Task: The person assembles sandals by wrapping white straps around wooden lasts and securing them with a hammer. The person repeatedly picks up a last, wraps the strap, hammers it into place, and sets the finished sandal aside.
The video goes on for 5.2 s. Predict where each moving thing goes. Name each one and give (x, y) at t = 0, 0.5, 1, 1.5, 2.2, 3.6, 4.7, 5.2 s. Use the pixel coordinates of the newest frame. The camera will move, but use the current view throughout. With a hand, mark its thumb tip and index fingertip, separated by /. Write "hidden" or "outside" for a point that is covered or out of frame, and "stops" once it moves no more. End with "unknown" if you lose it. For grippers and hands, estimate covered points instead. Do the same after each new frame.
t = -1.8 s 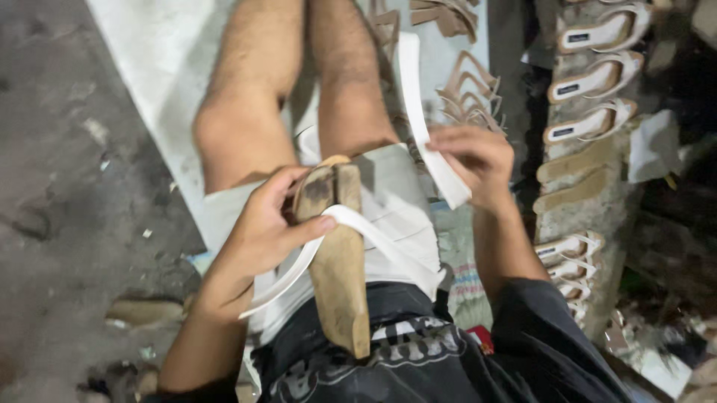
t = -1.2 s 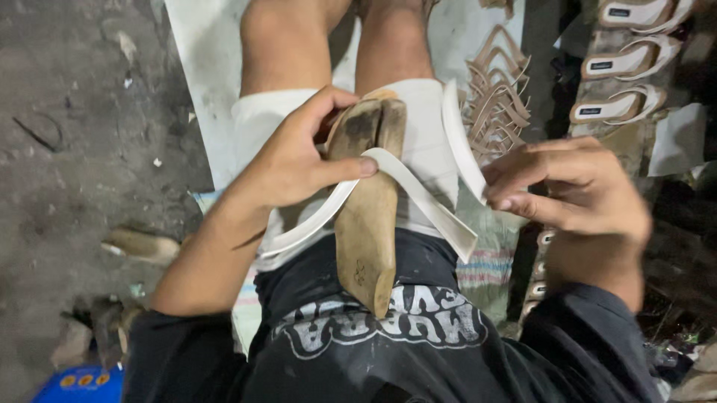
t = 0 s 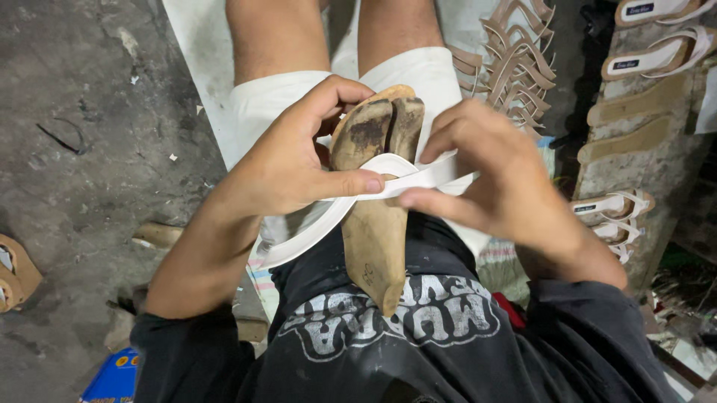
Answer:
wooden shoe last: (375, 207) (388, 202) (390, 201) (386, 202) (378, 206) (364, 217) (388, 234) (394, 224)
long curved white strap: (375, 166) (391, 160) (392, 159) (390, 161) (368, 169) (346, 168) (408, 250) (404, 211)
short white strap: (412, 180) (427, 168) (406, 171) (409, 171) (395, 175) (373, 165) (370, 188) (386, 168)
tan sandal sole with white insole: (392, 92) (404, 82) (411, 90) (405, 96) (373, 110) (340, 116) (417, 146) (424, 122)
left hand: (380, 190)/(380, 105) (394, 187)/(390, 99) (355, 185)/(392, 95) (365, 184)/(376, 104) (346, 187)/(345, 123) (322, 183)/(314, 120) (403, 211)/(386, 132) (365, 147)/(371, 149)
right hand: (404, 203)/(427, 166) (421, 177)/(441, 163) (422, 172)/(438, 162) (430, 174)/(440, 158) (424, 149)/(416, 141) (403, 149)/(394, 145) (459, 192)/(426, 126) (421, 140)/(418, 123)

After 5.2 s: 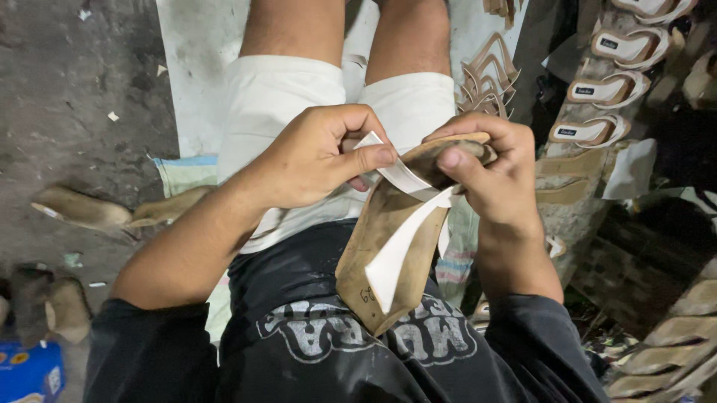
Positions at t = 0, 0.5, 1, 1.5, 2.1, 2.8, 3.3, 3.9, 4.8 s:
wooden shoe last: (403, 235) (407, 234) (407, 219) (400, 218) (382, 212) (379, 216) (400, 225) (413, 235) (419, 240)
long curved white strap: (414, 224) (411, 223) (400, 184) (401, 181) (384, 173) (381, 178) (403, 190) (415, 199) (422, 209)
short white strap: (403, 179) (395, 182) (391, 161) (383, 167) (354, 167) (352, 172) (384, 171) (435, 161) (445, 172)
tan sandal sole with white insole: (448, 142) (446, 147) (434, 118) (425, 118) (405, 107) (399, 110) (428, 124) (397, 187) (396, 215)
left hand: (390, 156)/(388, 158) (382, 158)/(385, 157) (375, 134)/(382, 132) (375, 198)/(365, 201) (350, 208)/(344, 205) (348, 207)/(334, 210) (373, 212)/(358, 215) (372, 209)/(367, 224) (380, 208)/(375, 213)
right hand: (446, 158)/(438, 142) (431, 163)/(420, 149) (418, 135)/(421, 125) (439, 130)/(417, 125) (431, 185)/(428, 181) (423, 193)/(425, 191) (407, 135)/(416, 126) (470, 128)/(467, 133) (490, 142)/(478, 136)

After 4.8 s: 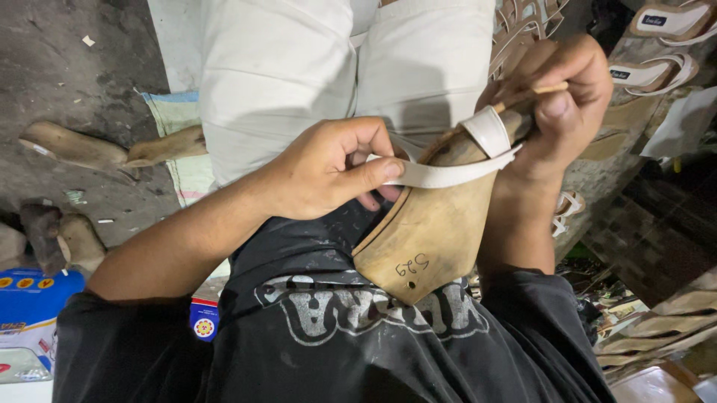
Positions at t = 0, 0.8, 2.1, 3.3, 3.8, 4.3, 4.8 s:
wooden shoe last: (439, 213) hidden (336, 154) hidden (483, 131) (331, 16) hidden
long curved white strap: (448, 176) (424, 325) (356, 158) (400, 96) (589, 25) outside outside
short white strap: (487, 131) (525, 373) (342, 110) (447, 5) outside outside outside
tan sandal sole with white insole: (414, 179) (486, 322) (369, 108) (406, 42) (569, 25) outside outside
cobbler's hammer: hidden hidden hidden hidden (517, 197) (517, 197) (493, 179)
left hand: (397, 169)/(389, 173) (423, 331)/(509, 308) (329, 167)/(348, 86) (419, 91)/outside (509, 133)/outside outside outside
right hand: (562, 98)/(542, 85) (660, 345)/(627, 334) (397, 149)/(396, 157) (389, 126)/(377, 72) (537, 58)/outside (510, 109)/(496, 108) (431, 141)/(440, 139)

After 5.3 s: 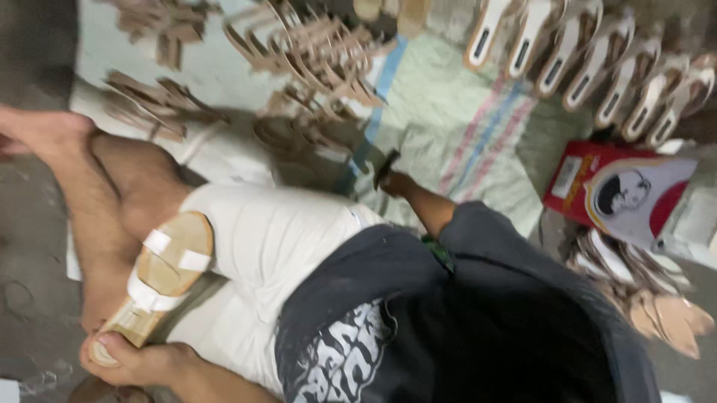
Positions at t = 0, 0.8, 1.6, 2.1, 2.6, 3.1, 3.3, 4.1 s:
long curved white strap: (151, 297) (160, 271) (172, 263) (174, 269) (182, 269) (167, 286) (159, 300) (149, 306)
short white strap: (158, 241) (166, 217) (174, 212) (179, 216) (182, 215) (155, 253) (144, 272) (132, 284)
tan sandal sole with white insole: (151, 291) (157, 270) (167, 269) (171, 276) (175, 277) (162, 295) (154, 310) (144, 316)
cobbler's hammer: (387, 170) (391, 171) (286, 152) (165, 361) (174, 331) (134, 373) (169, 351) (167, 399)
left hand: (102, 340)/(100, 337) (115, 315)/(103, 309) (128, 316)/(120, 315) (132, 317)/(120, 316) (136, 315)/(122, 314) (131, 324)/(120, 327) (125, 337)/(116, 335) (119, 337)/(108, 339)
right hand: (358, 192)/(370, 182) (389, 188)/(389, 162) (305, 138)/(310, 146) (238, 290)/(228, 273) (230, 272)/(236, 265) (248, 259)/(264, 258) (256, 253)/(281, 264) (227, 273)/(260, 263)

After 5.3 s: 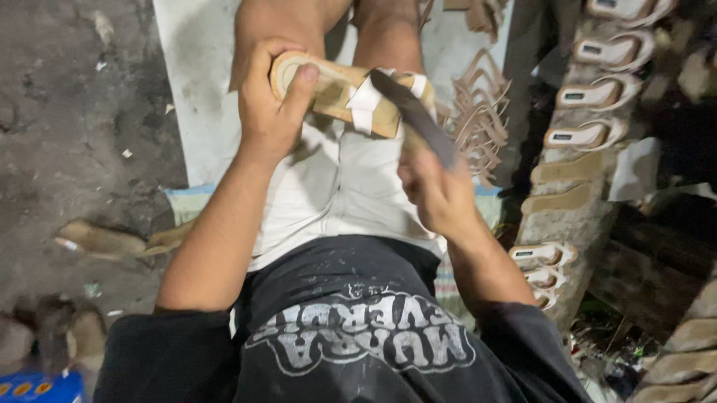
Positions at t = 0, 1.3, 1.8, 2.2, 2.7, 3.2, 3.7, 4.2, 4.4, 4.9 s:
wooden shoe last: hidden hidden hidden hidden hidden (358, 82) (357, 157) (359, 195) stops
long curved white strap: (365, 103) (359, 71) (347, 73) (346, 86) (340, 71) (334, 56) (247, 81) (267, 88) (279, 89) (288, 85)
short white strap: (418, 85) (431, 67) (423, 73) (418, 80) (411, 63) (402, 39) (230, 63) (306, 48) (322, 49) (347, 43)
tan sandal sole with white insole: (350, 95) (349, 67) (347, 71) (362, 86) (362, 55) outside (209, 61) (300, 100) (311, 103) (321, 100)
cobbler's hammer: (414, 123) (596, 207) (494, 144) (604, 162) (446, 228) hidden hidden hidden hidden hidden
left hand: (313, 64)/(296, 48) (317, 31)/(303, 20) (315, 22)/(301, 9) (328, 59)/(302, 8) (425, 124)/(438, 53) (350, 19)/(419, 8) (76, 48)/outside (142, 23)/(286, 5) (172, 24)/(307, 8) (205, 13)/(336, 16)
right hand: (423, 159)/(409, 179) (553, 185)/(493, 174) (481, 159)/(432, 179) (539, 176)/(507, 166) (427, 232)/(420, 218) (431, 182)/(469, 121) (417, 220)/(418, 171) (421, 162)/(404, 140) (426, 136)/(403, 161) (434, 134)/(410, 158)

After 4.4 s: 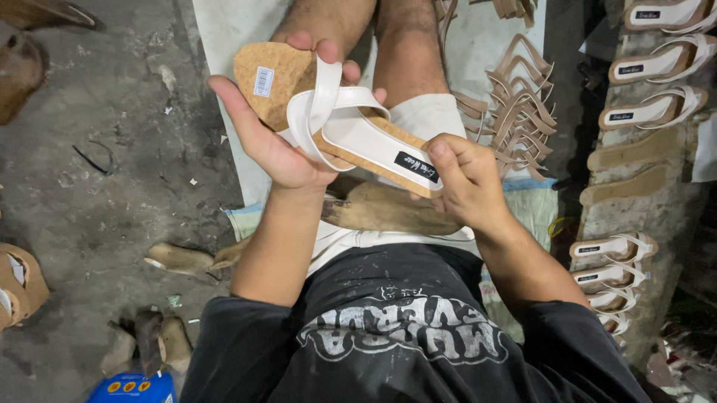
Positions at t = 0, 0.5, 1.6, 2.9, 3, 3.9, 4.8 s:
wooden shoe last: (392, 209) (392, 209) (392, 209) (355, 201) (352, 188) (399, 192) (376, 223)
long curved white strap: (314, 114) (321, 109) (645, 234) hidden hidden hidden hidden
short white strap: (326, 81) (348, 71) hidden hidden hidden hidden hidden
tan sandal sole with white insole: (338, 123) (347, 119) (628, 239) stops
tan sandal sole with white insole: (624, 185) (624, 185) (624, 185) (293, 84) (261, 95) (391, 86) (370, 136)
left hand: (208, 82)/(303, 53) (230, 70)/(328, 54) (442, 143)/(440, 129) (251, 52)/(275, 44) (225, 63)/(251, 52) (370, 140)/(440, 158) (410, 159)/(409, 135)
right hand: (437, 144)/(419, 169) (447, 140)/(427, 165) (594, 239)/(598, 237) (436, 241)/(433, 190) (437, 223)/(432, 181) (482, 140)/(486, 107) (449, 148)/(466, 124)

